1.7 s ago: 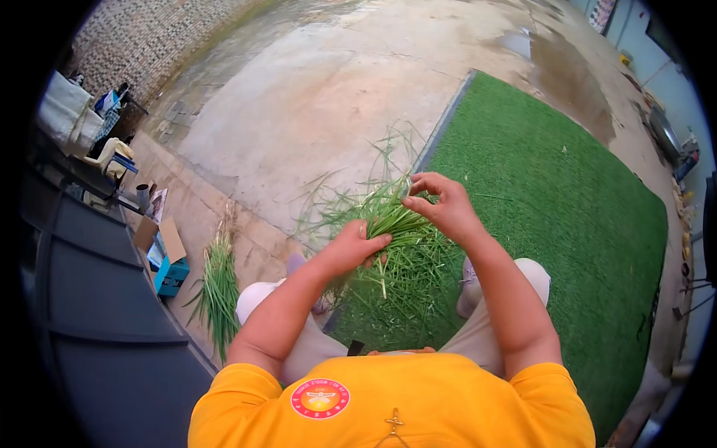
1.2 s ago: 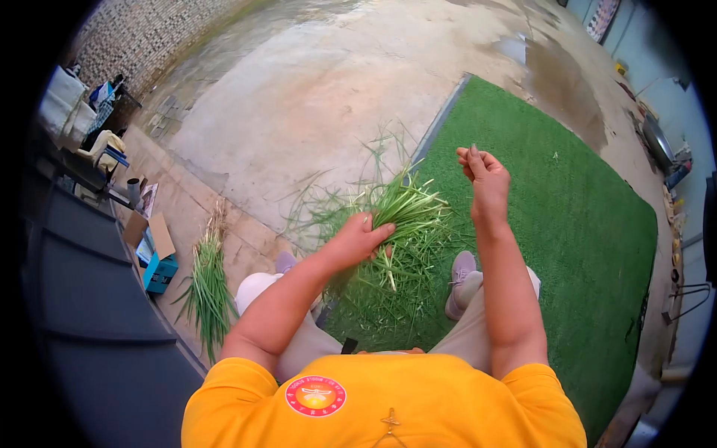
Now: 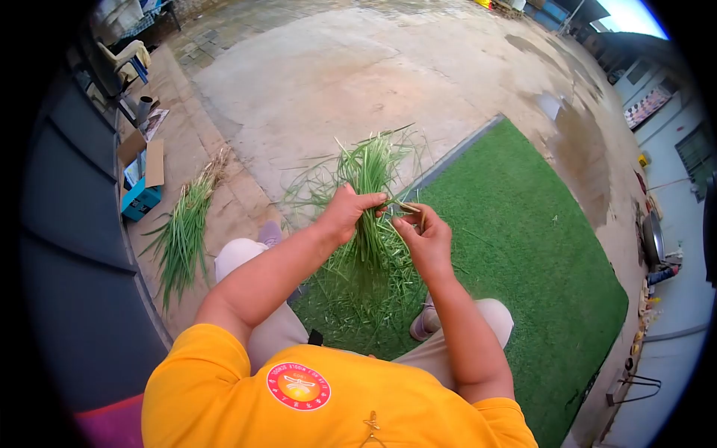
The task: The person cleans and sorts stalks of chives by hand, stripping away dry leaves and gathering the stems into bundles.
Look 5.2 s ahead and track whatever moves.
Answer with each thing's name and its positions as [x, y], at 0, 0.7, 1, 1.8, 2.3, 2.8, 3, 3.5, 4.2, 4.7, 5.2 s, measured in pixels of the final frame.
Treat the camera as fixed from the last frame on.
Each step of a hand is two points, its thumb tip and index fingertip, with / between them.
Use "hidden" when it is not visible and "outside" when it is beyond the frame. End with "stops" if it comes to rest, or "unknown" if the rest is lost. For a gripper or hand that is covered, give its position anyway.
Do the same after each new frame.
large bunch of green chives: [366, 202] [372, 209] [336, 189] [368, 212] [378, 212] [384, 207] [383, 208] [375, 200] [378, 199] [368, 204] [365, 200]
small bunch of sorted chives: [409, 209] [450, 235] [498, 239] [461, 225] [425, 226] [423, 225] [424, 227] [451, 222] [438, 221] [411, 221] [423, 222]
left hand: [385, 194]/[382, 192] [391, 206]/[389, 203] [348, 174]/[347, 174] [386, 203]/[382, 206] [399, 208]/[397, 211] [398, 197]/[395, 205] [402, 203]/[400, 206] [390, 190]/[388, 193] [400, 192]/[396, 195] [390, 203]/[385, 202] [390, 198]/[385, 196]
right hand: [396, 223]/[401, 214] [454, 195]/[451, 195] [508, 194]/[502, 197] [478, 175]/[471, 182] [422, 192]/[417, 198] [420, 190]/[420, 192] [420, 192]/[419, 198] [453, 182]/[449, 195] [443, 175]/[440, 179] [411, 210]/[408, 205] [433, 217]/[427, 205]

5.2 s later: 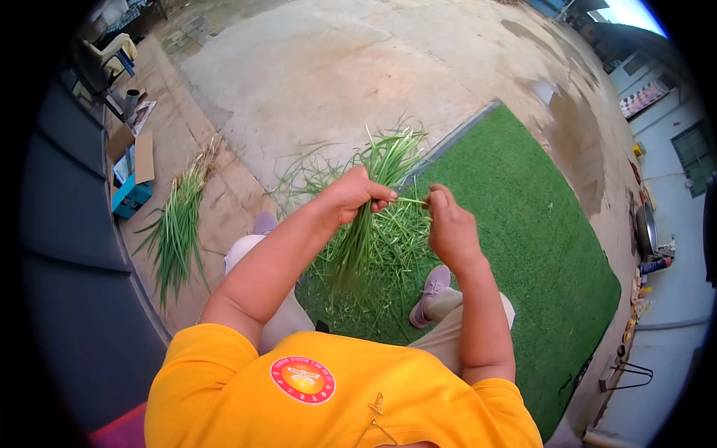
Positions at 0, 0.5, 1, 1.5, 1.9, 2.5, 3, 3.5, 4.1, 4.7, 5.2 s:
large bunch of green chives: [370, 196] [356, 190] [368, 187] [374, 184] [395, 200] [370, 191] [360, 187] [364, 185] [378, 187] [390, 203] [376, 204]
small bunch of sorted chives: [429, 218] [442, 221] [459, 216] [483, 230] [450, 227] [460, 231] [478, 226] [459, 220] [493, 227] [459, 233] [461, 233]
left hand: [396, 194]/[391, 192] [372, 176]/[371, 175] [382, 181]/[387, 181] [390, 185]/[395, 178] [404, 186]/[414, 190] [391, 182]/[387, 185] [379, 179]/[377, 177] [381, 175]/[383, 176] [388, 173]/[398, 182] [407, 193]/[407, 199] [399, 197]/[394, 195]
right hand: [439, 213]/[433, 201] [433, 214]/[437, 210] [474, 172]/[463, 174] [512, 182]/[498, 183] [437, 185]/[436, 190] [456, 180]/[453, 185] [494, 175]/[486, 186] [489, 176]/[474, 175] [527, 189]/[511, 187] [451, 191]/[450, 194] [453, 187]/[452, 191]

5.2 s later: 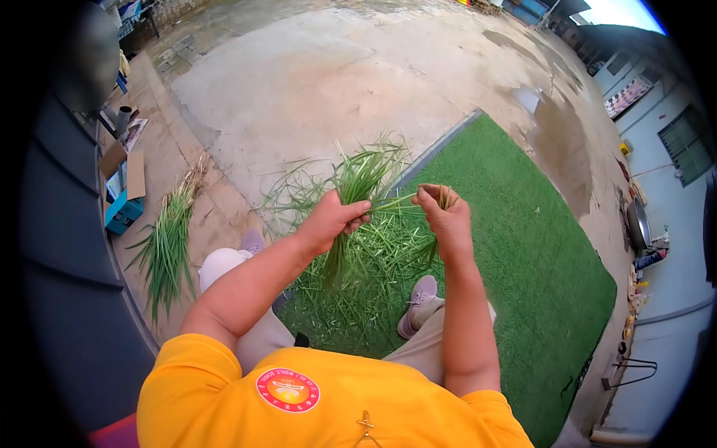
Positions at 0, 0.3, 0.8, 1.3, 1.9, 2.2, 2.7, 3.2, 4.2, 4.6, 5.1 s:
large bunch of green chives: [348, 211] [347, 210] [322, 187] [344, 209] [349, 211] [350, 213] [274, 168] [298, 181] [371, 221] [350, 216] [353, 223]
small bunch of sorted chives: [434, 235] [412, 242] [477, 232] [428, 233] [447, 226] [404, 243] [489, 229] [481, 236] [439, 234] [471, 234] [421, 218]
left hand: [370, 203]/[366, 201] [370, 210]/[369, 206] [342, 180]/[340, 181] [360, 197]/[362, 198] [372, 205]/[368, 206] [372, 201]/[370, 206] [277, 136]/[276, 142] [307, 153]/[304, 160] [378, 201]/[388, 218] [366, 206]/[366, 212] [377, 220]/[372, 222]
right hand: [422, 189]/[422, 194] [390, 210]/[391, 209] [512, 188]/[506, 189] [415, 196]/[415, 191] [466, 181]/[462, 179] [403, 200]/[397, 197] [538, 206]/[531, 200] [525, 201]/[518, 195] [434, 189]/[434, 193] [487, 186]/[482, 192] [404, 211]/[407, 208]

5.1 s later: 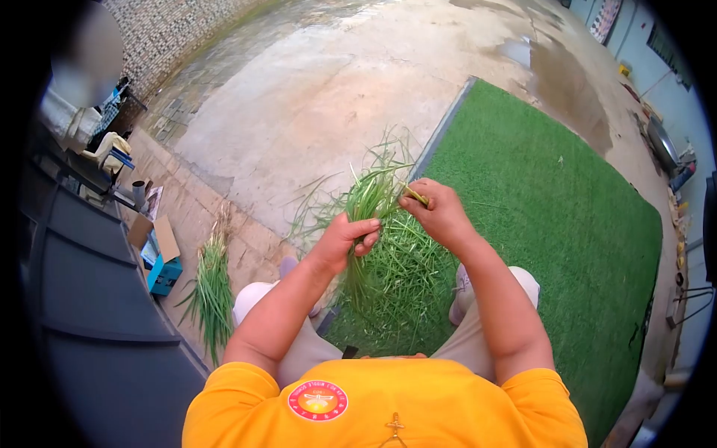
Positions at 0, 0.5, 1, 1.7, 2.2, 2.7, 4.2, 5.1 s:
large bunch of green chives: [357, 230] [329, 226] [333, 233] [309, 226] [320, 232] [316, 226] [327, 210] [306, 195]
small bunch of sorted chives: [425, 205] [481, 185] [401, 229] [435, 205] [400, 230] [439, 212] [460, 209] [475, 208]
left hand: [378, 221]/[375, 224] [347, 213]/[342, 217] [354, 229]/[353, 226] [325, 216]/[317, 221] [339, 226]/[333, 227] [335, 219]/[330, 221] [346, 188]/[343, 193] [296, 162]/[316, 165]
right hand: [405, 204]/[408, 199] [463, 167]/[467, 165] [403, 229]/[401, 221] [410, 203]/[415, 200] [400, 229]/[392, 219] [409, 204]/[410, 199] [479, 152]/[470, 155] [514, 153]/[502, 155]

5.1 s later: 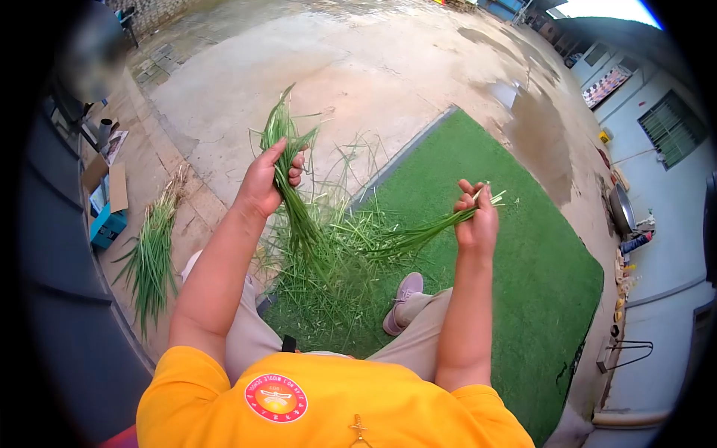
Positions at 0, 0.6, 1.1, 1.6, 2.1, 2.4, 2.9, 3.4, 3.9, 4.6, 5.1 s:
large bunch of green chives: [283, 174] [330, 195] [338, 203] [316, 188] [330, 201] [324, 196] [327, 203] [308, 193] [332, 210] [344, 213] [336, 210]
small bunch of sorted chives: [439, 225] [407, 219] [396, 219] [429, 216] [407, 217] [432, 215] [405, 219] [479, 216] [385, 230] [397, 229] [392, 235]
left hand: [284, 138]/[302, 147] [344, 187]/[355, 191] [355, 207]/[358, 210] [328, 178]/[333, 186] [346, 197]/[344, 202] [338, 191]/[336, 197] [342, 196]/[344, 203] [326, 181]/[333, 185] [352, 205]/[355, 210] [359, 219]/[367, 215] [358, 198]/[361, 203]
right hand: [488, 185]/[476, 183] [427, 170]/[420, 176] [396, 175]/[388, 177] [460, 167]/[448, 173] [418, 170]/[412, 173] [466, 168]/[456, 169] [427, 168]/[418, 168] [515, 192]/[509, 185] [397, 175]/[388, 178] [394, 181]/[394, 187] [395, 191]/[396, 198]

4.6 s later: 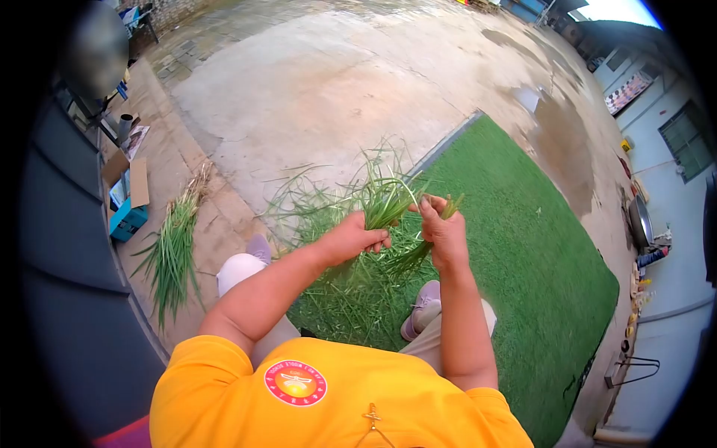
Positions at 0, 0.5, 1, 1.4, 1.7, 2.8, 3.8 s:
large bunch of green chives: [372, 227] [365, 226] [362, 224] [351, 214] [292, 187] [346, 214] [288, 189]
small bunch of sorted chives: [423, 246] [419, 252] [441, 239] [453, 238] [490, 236] [449, 244] [474, 229]
left hand: [387, 234]/[394, 230] [388, 215]/[390, 220] [384, 225]/[382, 224] [362, 216]/[361, 217] [298, 159]/[298, 165] [362, 196]/[366, 198] [299, 159]/[300, 160]
right hand: [424, 199]/[423, 204] [423, 209]/[424, 216] [438, 197]/[439, 195] [463, 193]/[462, 195] [513, 196]/[511, 198] [450, 194]/[446, 208] [518, 198]/[513, 197]

